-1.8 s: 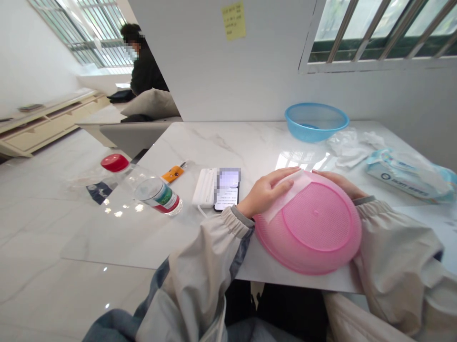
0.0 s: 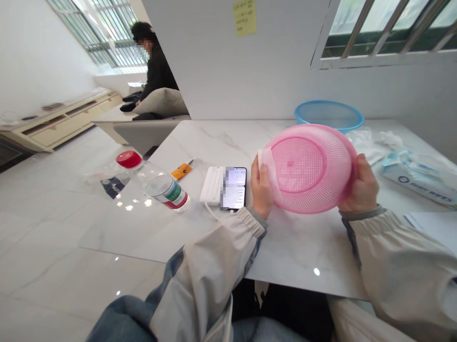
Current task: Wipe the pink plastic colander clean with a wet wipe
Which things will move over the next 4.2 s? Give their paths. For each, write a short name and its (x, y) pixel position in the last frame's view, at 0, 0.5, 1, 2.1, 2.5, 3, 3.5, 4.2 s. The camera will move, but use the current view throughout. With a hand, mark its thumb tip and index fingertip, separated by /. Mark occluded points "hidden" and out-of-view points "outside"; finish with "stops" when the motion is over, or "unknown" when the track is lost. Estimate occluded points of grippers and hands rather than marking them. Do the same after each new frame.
pink plastic colander: (309, 169) (294, 161) (288, 145) (309, 146) (304, 147) (303, 153) (301, 156) (306, 156)
white wet wipe: (266, 163) hidden hidden (274, 194) (274, 193) (271, 195) hidden hidden
left hand: (263, 163)/(263, 151) (273, 163)/(284, 164) unknown

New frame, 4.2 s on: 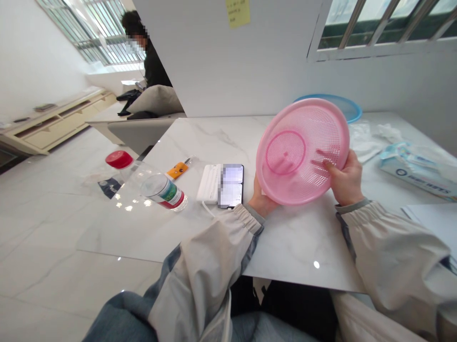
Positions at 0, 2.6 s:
pink plastic colander: (303, 152) (312, 165)

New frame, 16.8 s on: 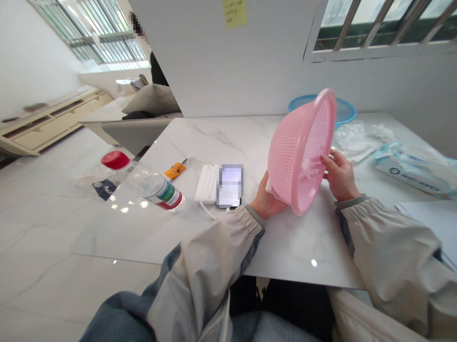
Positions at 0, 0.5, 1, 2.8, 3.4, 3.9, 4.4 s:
pink plastic colander: (302, 153) (297, 155) (318, 154) (321, 155) (301, 155) (321, 155) (328, 150)
right hand: (319, 156)/(320, 152) (310, 164)/(311, 164) unknown

